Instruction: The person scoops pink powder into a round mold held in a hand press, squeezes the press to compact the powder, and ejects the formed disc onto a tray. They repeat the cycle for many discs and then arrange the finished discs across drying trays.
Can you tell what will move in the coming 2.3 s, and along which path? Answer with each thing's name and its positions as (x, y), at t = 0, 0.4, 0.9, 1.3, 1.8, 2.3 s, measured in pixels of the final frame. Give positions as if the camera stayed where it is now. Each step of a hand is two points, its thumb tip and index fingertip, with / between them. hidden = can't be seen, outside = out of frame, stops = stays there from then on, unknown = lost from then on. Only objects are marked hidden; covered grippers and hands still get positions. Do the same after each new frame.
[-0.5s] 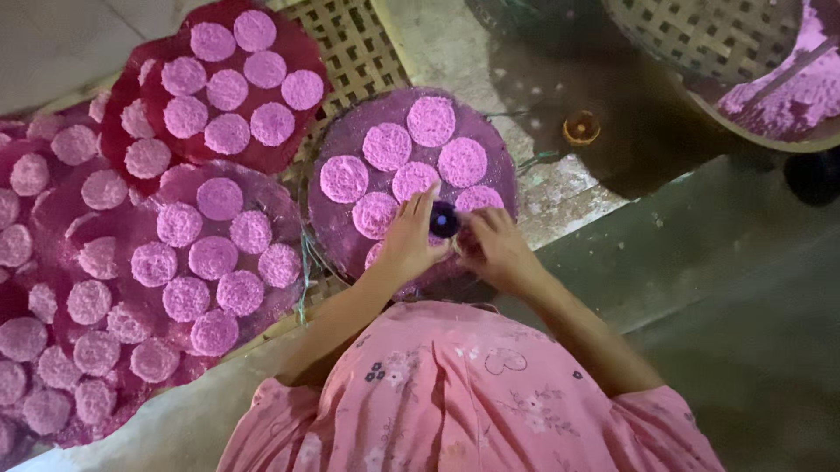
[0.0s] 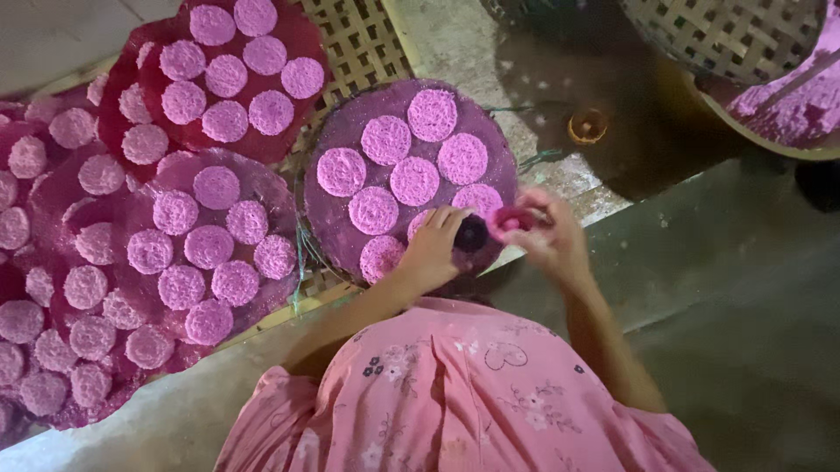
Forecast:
dark blue and green stacked-cup press: (471, 235) (460, 231) (483, 224) (585, 122) (601, 138) (615, 152)
pink-red round mold cup: (513, 220) (475, 232) (500, 222) (599, 139) (611, 150) (622, 159)
left hand: (469, 260)/(471, 209) (470, 253)/(460, 209) (471, 261)/(452, 196) (384, 236)/(342, 202) (344, 236)/(315, 218) (341, 192)/(326, 186)
right hand: (507, 235)/(522, 196) (470, 235)/(468, 205) (483, 240)/(484, 183) (602, 103)/(589, 81) (559, 97)/(605, 47) (520, 129)/(527, 120)

